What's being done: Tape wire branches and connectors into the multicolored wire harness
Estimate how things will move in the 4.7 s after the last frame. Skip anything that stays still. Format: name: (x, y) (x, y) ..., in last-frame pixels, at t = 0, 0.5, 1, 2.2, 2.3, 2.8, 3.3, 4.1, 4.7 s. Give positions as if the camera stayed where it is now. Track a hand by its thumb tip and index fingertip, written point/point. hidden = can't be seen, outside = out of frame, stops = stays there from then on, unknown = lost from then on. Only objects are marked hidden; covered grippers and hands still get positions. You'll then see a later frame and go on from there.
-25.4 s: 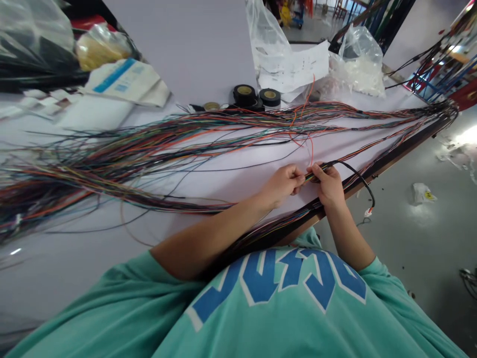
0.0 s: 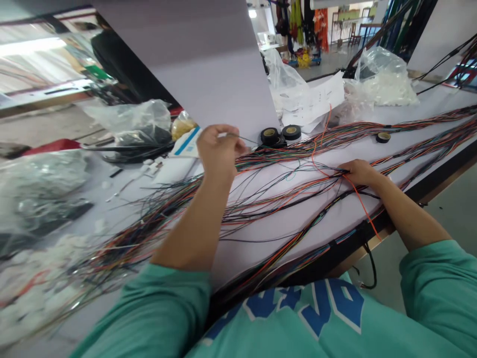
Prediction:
multicolored wire bundle with orange lead: (294, 194) (331, 174) (283, 188) (300, 183) (299, 184) (296, 186) stops
thin dark green wire: (250, 141) (361, 128) hidden hidden hidden hidden hidden hidden hidden
left hand: (244, 129)/(239, 131) (346, 94)/(375, 121) unknown
right hand: (342, 174)/(336, 174) (337, 172)/(332, 169) (338, 167)/(332, 165) (351, 166)/(339, 161) (351, 166)/(339, 162) (351, 167)/(339, 165) (350, 168)/(338, 164) stops

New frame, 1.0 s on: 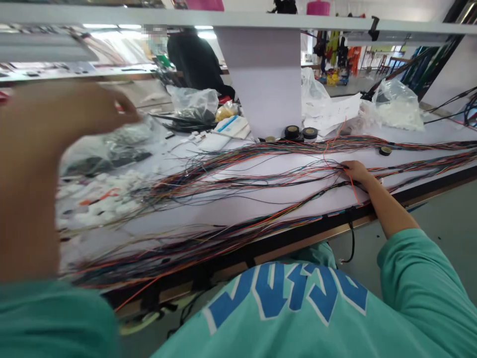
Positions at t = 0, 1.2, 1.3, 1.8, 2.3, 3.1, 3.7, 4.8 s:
multicolored wire bundle with orange lead: (291, 178) (307, 173) (305, 173) (303, 175) (302, 176) (301, 177) (301, 181) (305, 178)
right hand: (341, 169)/(336, 168) (351, 170)/(343, 165) (351, 169)/(343, 165) (351, 170)/(342, 167) (350, 171)/(341, 167) stops

